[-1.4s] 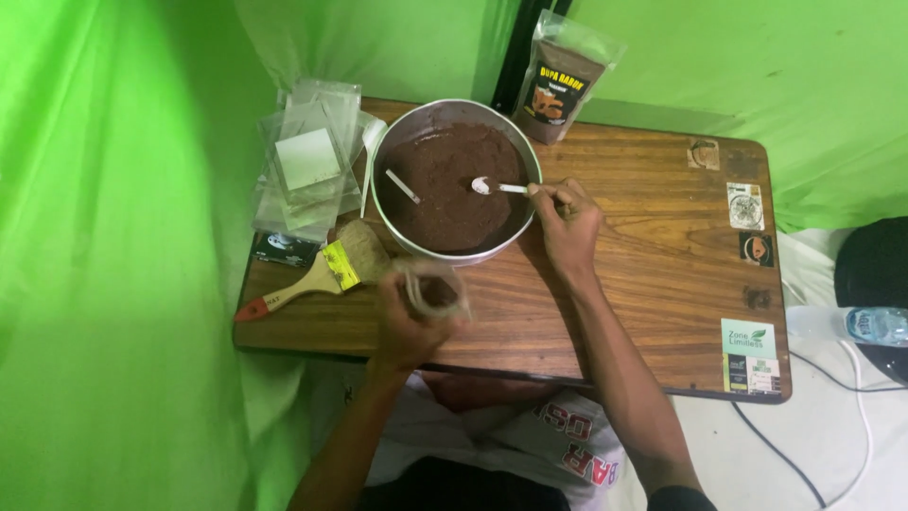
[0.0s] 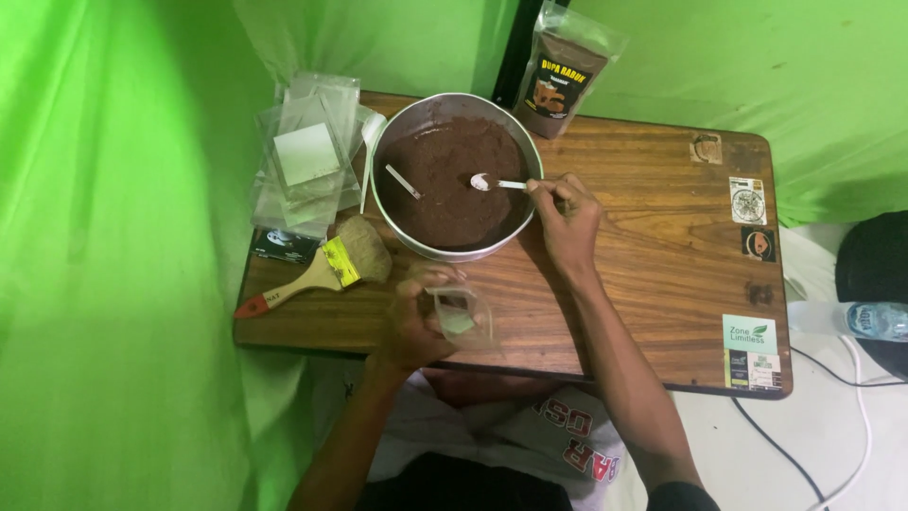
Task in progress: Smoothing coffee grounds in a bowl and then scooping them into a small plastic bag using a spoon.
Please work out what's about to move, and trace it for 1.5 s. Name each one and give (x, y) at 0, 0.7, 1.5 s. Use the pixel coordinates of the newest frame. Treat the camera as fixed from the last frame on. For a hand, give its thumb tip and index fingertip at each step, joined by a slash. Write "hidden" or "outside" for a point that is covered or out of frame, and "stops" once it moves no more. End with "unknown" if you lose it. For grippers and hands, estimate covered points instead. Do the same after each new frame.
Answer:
small clear plastic bag: (460, 314) (450, 295) (438, 275)
left hand: (491, 315)/(446, 276) (482, 324)/(436, 268) (476, 303)/(417, 257)

